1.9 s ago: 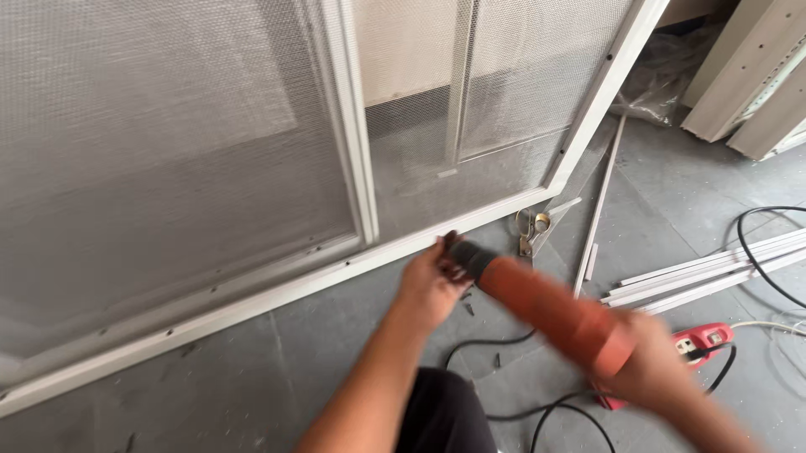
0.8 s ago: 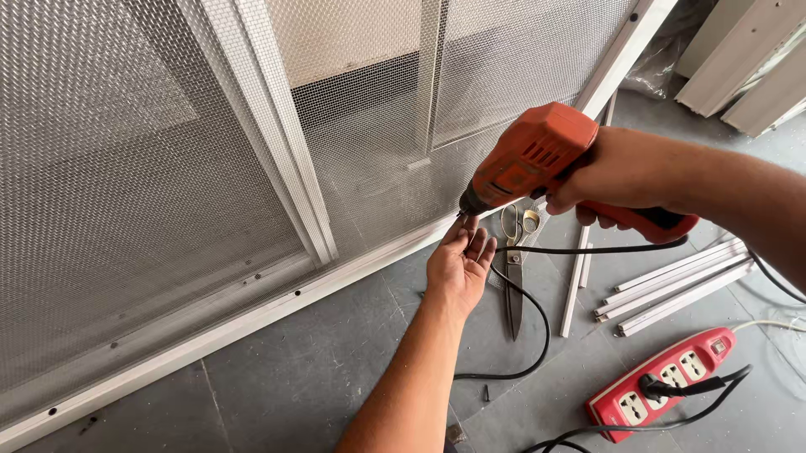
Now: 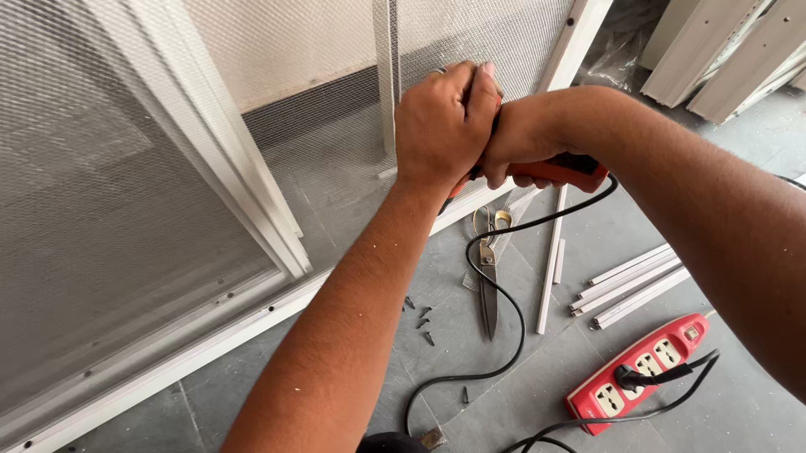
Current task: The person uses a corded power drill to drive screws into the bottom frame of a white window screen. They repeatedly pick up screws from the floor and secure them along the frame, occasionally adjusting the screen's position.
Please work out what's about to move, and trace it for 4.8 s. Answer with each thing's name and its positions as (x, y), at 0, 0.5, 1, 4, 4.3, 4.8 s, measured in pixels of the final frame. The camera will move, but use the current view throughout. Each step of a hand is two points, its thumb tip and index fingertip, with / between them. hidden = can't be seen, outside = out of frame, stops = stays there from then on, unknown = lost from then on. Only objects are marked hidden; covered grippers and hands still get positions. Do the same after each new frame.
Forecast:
orange corded power drill: (489, 141) (483, 140) (475, 136) hidden (480, 370) (480, 370)
white-framed mesh window screen: (252, 145) (252, 145) (252, 145) (103, 124) outside outside
left hand: (490, 68)/(487, 96) (480, 68)/(481, 92) (468, 70)/(467, 94) unknown
right hand: (498, 185)/(515, 186) (498, 182)/(522, 179) (494, 177)/(522, 174) (413, 203)/(410, 189) outside outside

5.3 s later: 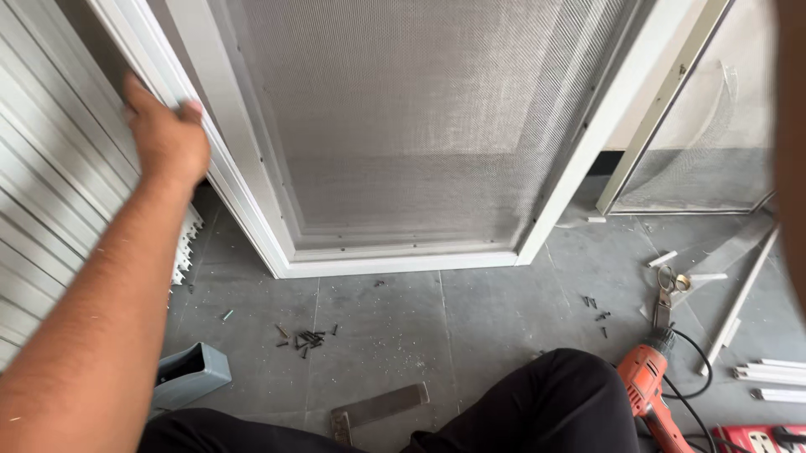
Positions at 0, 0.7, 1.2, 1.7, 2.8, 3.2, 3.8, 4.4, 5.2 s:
orange corded power drill: (644, 377) (644, 377) (665, 384) (683, 342) (417, 339) (421, 337) (407, 362) (400, 240) (336, 208)
white-framed mesh window screen: (403, 120) (404, 160) stops
small black screw: hidden hidden hidden hidden (312, 280) (318, 283) (337, 292) (338, 258) hidden
left hand: (192, 110)/(126, 75) (274, 294)/(258, 270) (324, 342)/(318, 325) (339, 335)/(339, 324) (292, 274)/(307, 277) (301, 276)/(316, 280) (326, 286)/(336, 290) (352, 271)/(356, 264) (292, 186)/(306, 188)
right hand: (664, 52)/(718, 11) (611, 238)/(637, 219) (643, 421)/(677, 408) (681, 383)/(696, 374) (398, 371)/(402, 355) (404, 371)/(408, 359) (415, 383)/(414, 350) (391, 270)/(394, 251) (351, 232)/(358, 232)

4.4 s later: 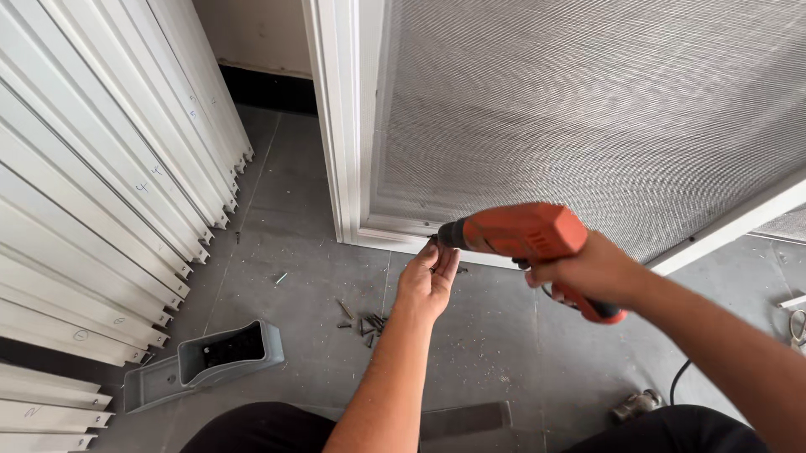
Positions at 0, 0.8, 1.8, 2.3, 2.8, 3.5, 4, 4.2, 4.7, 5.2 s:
orange corded power drill: (526, 234) (462, 181) (471, 181) (468, 182) (466, 182) (462, 184) (460, 184) (461, 184) (461, 189) (590, 267)
left hand: (432, 248)/(438, 240) (429, 146)/(437, 150) (453, 137)/(462, 158) (447, 139)/(459, 158) (443, 142)/(457, 158) (435, 143)/(451, 159) (432, 143)/(449, 159) (433, 144)/(450, 159) (434, 148)/(450, 161) (367, 272)/(358, 267)
right hand: (529, 281)/(524, 251) (494, 225)/(498, 225) (491, 224)/(498, 224) (487, 224)/(497, 223) (489, 224)/(498, 223) (490, 224)/(497, 224) (488, 223)/(492, 220) (488, 222)/(491, 219) (484, 223)/(486, 219) (574, 302)/(549, 274)

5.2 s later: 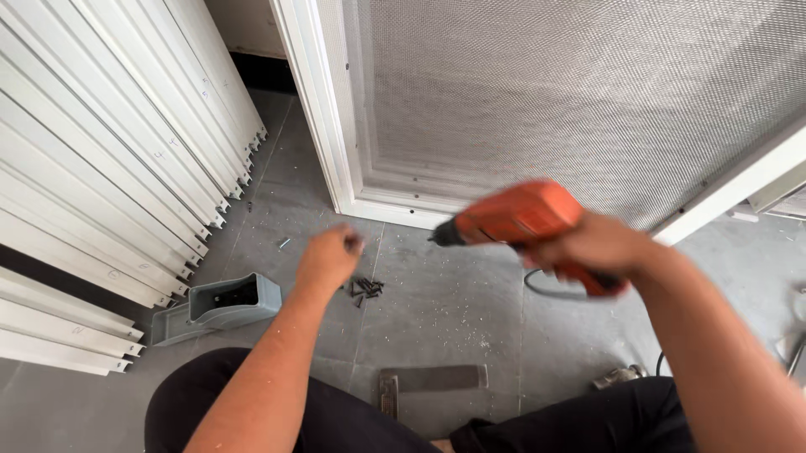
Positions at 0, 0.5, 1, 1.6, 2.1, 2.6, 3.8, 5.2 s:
orange corded power drill: (521, 219) (572, 296) (540, 297) (561, 313) (614, 247) (598, 215) (567, 163) (579, 210)
small black screw: hidden hidden (405, 253) (425, 272) (507, 235) (502, 225) hidden (493, 231)
left hand: (359, 240)/(353, 236) (342, 288)/(338, 280) (405, 258)/(413, 257) (422, 268)/(431, 270) (503, 236)/(511, 236) (504, 233)/(509, 230) (558, 130)/(561, 141) (514, 161)/(513, 162)
right hand: (526, 260)/(511, 238) (562, 338)/(554, 324) (529, 340)/(518, 323) (561, 353)/(556, 313) (616, 285)/(613, 261) (600, 254)/(590, 222) (584, 208)/(592, 209) (597, 249)/(595, 238)

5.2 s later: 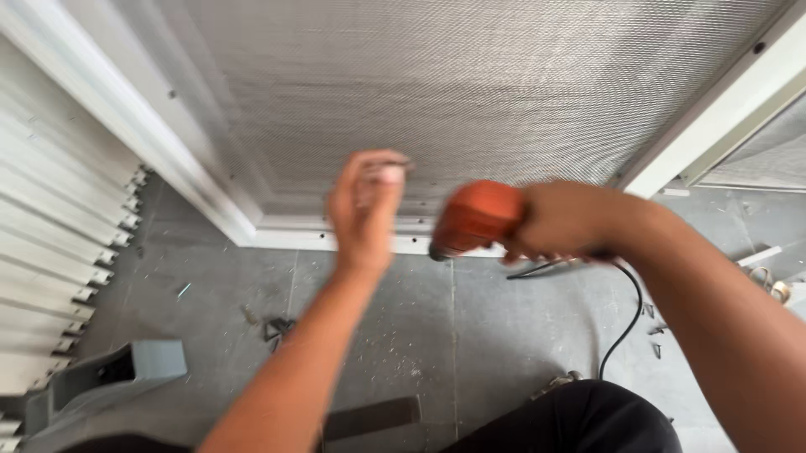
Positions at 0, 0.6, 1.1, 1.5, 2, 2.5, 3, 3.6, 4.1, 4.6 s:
orange corded power drill: (484, 218) (506, 305) (507, 302) (500, 306) (482, 317) (480, 315) (557, 340) (645, 266) (644, 248) (615, 210)
small black screw: hidden hidden hidden (315, 291) (348, 293) (352, 297) (428, 294) (526, 250) (528, 247) hidden
left hand: (388, 175)/(395, 173) (282, 327)/(281, 307) (296, 331)/(295, 322) (319, 304)/(317, 297) (336, 297)/(346, 294) (341, 298)/(353, 300) (424, 286)/(422, 297) (523, 256)/(529, 261) (524, 258)/(531, 255) (548, 203)/(548, 204)
right hand: (505, 263)/(506, 247) (502, 364)/(500, 355) (504, 359)/(496, 346) (499, 367)/(487, 350) (477, 378)/(465, 357) (476, 373)/(466, 355) (570, 401)/(564, 359) (654, 320)/(667, 303) (658, 300)/(639, 251) (648, 267)/(625, 248)

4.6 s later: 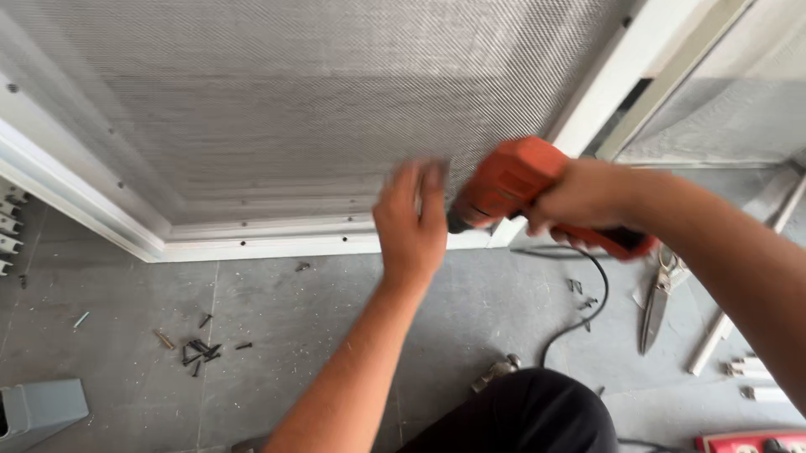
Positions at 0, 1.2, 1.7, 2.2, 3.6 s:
orange corded power drill: (514, 184) (498, 162) (496, 160) (497, 163) (580, 369)
white-framed mesh window screen: (321, 113) (321, 113) (321, 113) (321, 113) (304, 41)
left hand: (435, 180)/(438, 182) (488, 115)/(499, 126) (485, 117)/(496, 127) (489, 121)/(498, 133) (82, 190)/outside
right hand: (535, 234)/(518, 218) (510, 211)/(528, 210) (510, 210)/(528, 210) (505, 215)/(519, 211) (548, 230)/(579, 195)

